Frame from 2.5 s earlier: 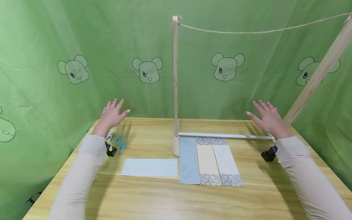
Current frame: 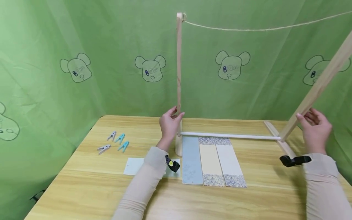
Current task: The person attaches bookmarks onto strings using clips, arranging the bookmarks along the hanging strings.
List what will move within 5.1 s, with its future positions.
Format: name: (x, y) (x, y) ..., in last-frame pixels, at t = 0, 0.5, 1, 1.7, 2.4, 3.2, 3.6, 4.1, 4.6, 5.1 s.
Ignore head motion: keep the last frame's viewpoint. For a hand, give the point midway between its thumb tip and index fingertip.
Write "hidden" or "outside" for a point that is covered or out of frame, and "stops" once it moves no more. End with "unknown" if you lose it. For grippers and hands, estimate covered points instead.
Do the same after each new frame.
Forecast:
wooden rack with string: (230, 136) (230, 136) (226, 135) (214, 134) (200, 132) (191, 131) (188, 132) stops
left hand: (189, 109) (188, 110) (184, 110) (171, 109) (158, 109) (149, 109) (146, 109) (144, 109) (144, 109) (139, 112)
right hand: (309, 111) (305, 112) (300, 112) (284, 111) (267, 110) (255, 109) (253, 109) (250, 109) (250, 110) (255, 115)

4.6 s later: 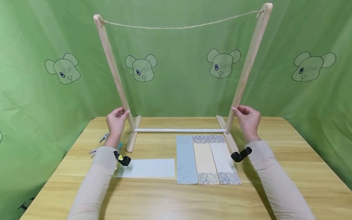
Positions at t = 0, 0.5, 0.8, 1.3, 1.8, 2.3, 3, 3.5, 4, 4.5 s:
white bookmark with patterned ends: (223, 159) (223, 159) (223, 159) (223, 159) (223, 159) (223, 158) (224, 157) (226, 159) (229, 160) (231, 153)
grey clothespin: (93, 152) (93, 152) (93, 152) (93, 152) (93, 152) (93, 152) (95, 151) (95, 151) (97, 147) (100, 136)
left hand: (137, 109) (131, 112) (124, 120) (114, 134) (106, 143) (104, 148) (103, 151) (102, 153) (103, 148) (107, 136)
right hand: (242, 107) (247, 112) (249, 123) (242, 145) (236, 156) (233, 161) (237, 158) (239, 158) (243, 158) (247, 152)

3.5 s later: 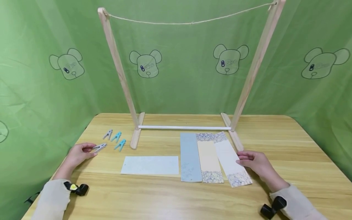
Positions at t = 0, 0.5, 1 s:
white bookmark with patterned ends: (230, 158) (234, 159) (236, 152)
grey clothespin: (100, 147) (101, 143) (104, 133)
left hand: (106, 149) (107, 145) (111, 132)
right hand: (244, 157) (248, 157) (252, 151)

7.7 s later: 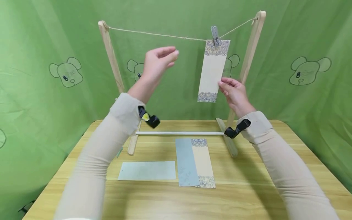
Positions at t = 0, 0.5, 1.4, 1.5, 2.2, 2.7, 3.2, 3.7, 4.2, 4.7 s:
cream bookmark with patterned ends: (203, 162) (203, 162) (203, 162) (203, 162) (203, 162) (202, 162) (205, 160) (206, 159) (208, 158) (211, 156)
left hand: (186, 52) (154, 89) (119, 128) (116, 130) (113, 136) (114, 139) (114, 139) stops
right hand: (227, 81) (228, 88) (219, 138) (219, 143) (214, 154) (213, 155) (216, 154) (217, 157) (220, 155) (223, 152)

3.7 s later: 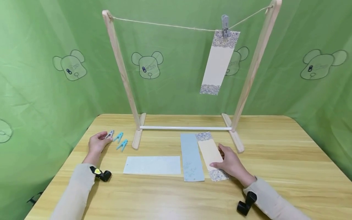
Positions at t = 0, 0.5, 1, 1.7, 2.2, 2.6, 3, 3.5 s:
cream bookmark with patterned ends: (212, 156) (213, 155) (217, 152) (207, 126) (200, 105) (196, 91) (195, 82) (195, 75)
grey clothespin: (110, 134) (110, 135) (109, 135) (106, 107) (132, 86) (151, 68) (168, 43) (185, 21)
left hand: (119, 135) (120, 136) (120, 136) (115, 105) (140, 83) (157, 62) (174, 35) (191, 12)
right hand: (223, 153) (226, 151) (230, 148) (223, 126) (217, 108) (214, 96) (212, 87) (212, 80)

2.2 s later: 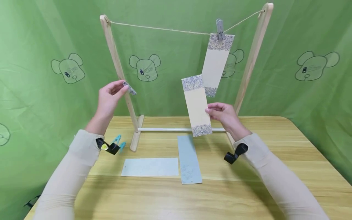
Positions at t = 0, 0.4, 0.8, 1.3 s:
cream bookmark with patterned ends: (197, 106) (193, 93) (191, 84) (192, 77)
grey clothespin: (130, 88) (148, 71) (165, 46) (180, 25)
left hand: (137, 85) (154, 65) (170, 39) (186, 16)
right hand: (214, 109) (210, 97) (208, 89) (208, 82)

